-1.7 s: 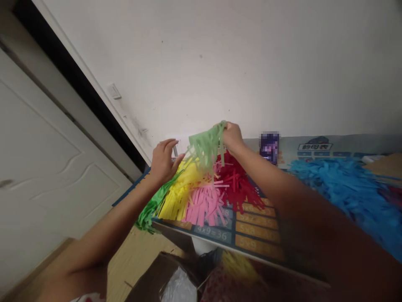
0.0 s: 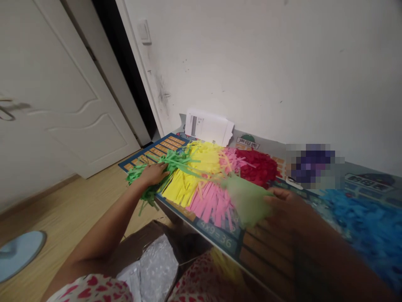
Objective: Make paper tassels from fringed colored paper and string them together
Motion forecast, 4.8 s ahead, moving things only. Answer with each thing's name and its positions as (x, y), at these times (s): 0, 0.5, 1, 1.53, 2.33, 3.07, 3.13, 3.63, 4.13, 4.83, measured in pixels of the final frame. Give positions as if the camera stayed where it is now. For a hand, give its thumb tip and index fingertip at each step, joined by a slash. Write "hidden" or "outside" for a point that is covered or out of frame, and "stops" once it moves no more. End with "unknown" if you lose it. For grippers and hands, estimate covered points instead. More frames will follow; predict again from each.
light green fringed paper sheet: hidden (302, 210) (288, 223) (273, 244) (288, 246) (289, 259) (291, 256) (289, 238) (298, 257) (281, 246)
left hand: (169, 172)/(168, 165) (212, 188)/(212, 185) (308, 208)/(295, 206) (285, 232)/(265, 221) (268, 213)/(267, 205) (266, 256)/(280, 249) (266, 247)/(281, 239) (259, 235)/(293, 229) (272, 263)/(284, 254) (266, 247)/(272, 249)

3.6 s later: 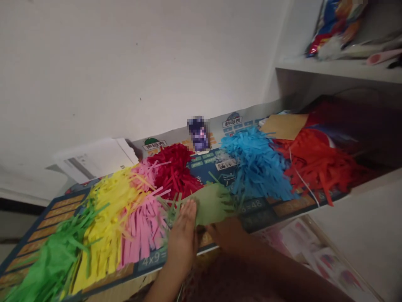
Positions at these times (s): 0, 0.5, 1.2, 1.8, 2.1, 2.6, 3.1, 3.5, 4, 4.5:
light green fringed paper sheet: (209, 204) (225, 207) (211, 213) (211, 209) (211, 210) (211, 209) (215, 203) (211, 205) stops
left hand: (189, 226)/(196, 202) (215, 230)/(219, 214) (202, 226)/(207, 222) (199, 212)/(196, 216) (198, 211)/(196, 217) (197, 210)/(194, 209) (201, 219)/(207, 213) (209, 221)/(207, 214) (198, 216)/(200, 213) (196, 214)/(200, 212)
right hand: (207, 224)/(204, 217) (257, 223)/(251, 202) (226, 212)/(226, 216) (220, 200)/(227, 203) (220, 201)/(227, 204) (221, 201)/(225, 201) (225, 189)/(224, 183) (222, 211)/(223, 212) (222, 204)/(225, 206) (222, 203)/(225, 204)

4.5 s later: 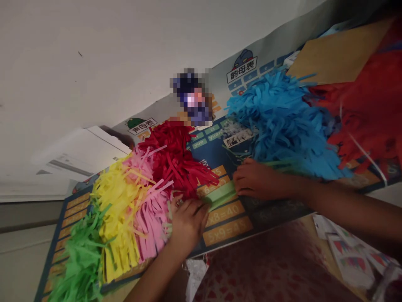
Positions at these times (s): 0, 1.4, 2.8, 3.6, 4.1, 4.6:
left hand: (207, 210)/(211, 206) (208, 204)/(215, 195) (212, 200)/(210, 201) (203, 204)/(202, 207) (203, 200)/(201, 207) (211, 210)/(214, 203)
right hand: (237, 192)/(240, 193) (231, 180)/(230, 176) (223, 192)/(225, 189) (233, 186)/(239, 186) (234, 184)/(241, 186) (229, 226)/(219, 201)

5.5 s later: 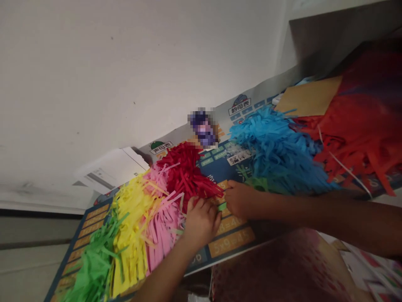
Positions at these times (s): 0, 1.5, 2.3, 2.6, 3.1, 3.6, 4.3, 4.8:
left hand: (220, 212)/(218, 210) (212, 210)/(213, 214) (220, 216)/(228, 209) (222, 215)/(224, 211) (223, 206)/(222, 209) (221, 205)/(220, 209) (215, 205)/(220, 202) (221, 215)/(223, 204)
right hand: (230, 204)/(234, 208) (238, 198)/(241, 199) (238, 197)/(236, 199) (238, 213)/(232, 202) (227, 204)/(230, 205) (232, 202)/(234, 203) (229, 206)/(221, 203) (228, 207)/(226, 209)

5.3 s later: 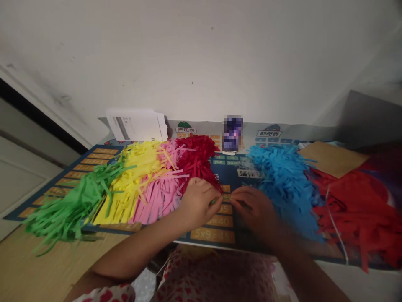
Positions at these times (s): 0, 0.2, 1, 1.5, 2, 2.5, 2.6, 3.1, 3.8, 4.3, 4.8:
light green fringed paper sheet: (225, 200) (227, 191) (222, 221) (211, 216) (199, 209) (203, 210) (202, 209) (205, 214) (205, 217) (206, 213) (206, 212)
left hand: (222, 197)/(221, 199) (226, 188)/(225, 193) (225, 188)/(228, 188) (225, 185)/(227, 192) (213, 176)/(212, 185) (218, 178)/(215, 189) (219, 178)/(216, 190) (220, 183)/(220, 187) (220, 190)/(222, 193) (221, 189)/(223, 192) (222, 189)/(224, 189)
right hand: (232, 200)/(230, 202) (232, 200)/(227, 199) (227, 207)/(221, 195) (225, 181)/(224, 186) (229, 139)/(234, 136) (243, 169)/(240, 168) (243, 173)/(239, 173) (227, 184)/(224, 183) (225, 192)/(223, 190) (224, 189)/(221, 191) (225, 188)/(223, 189)

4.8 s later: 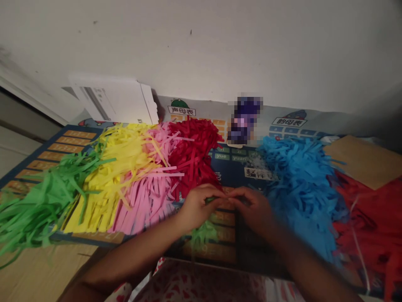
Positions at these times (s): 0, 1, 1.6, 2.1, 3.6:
light green fringed paper sheet: (203, 231) (205, 228) (207, 230) (213, 227) outside
left hand: (225, 201)/(228, 200) (226, 197)/(220, 194) (227, 200)/(224, 196) (226, 202)/(227, 199) (223, 257)/(217, 239)
right hand: (229, 198)/(227, 199) (229, 198)/(226, 195) (231, 197)/(226, 198) (264, 183)/(261, 176) (259, 252)/(260, 256)

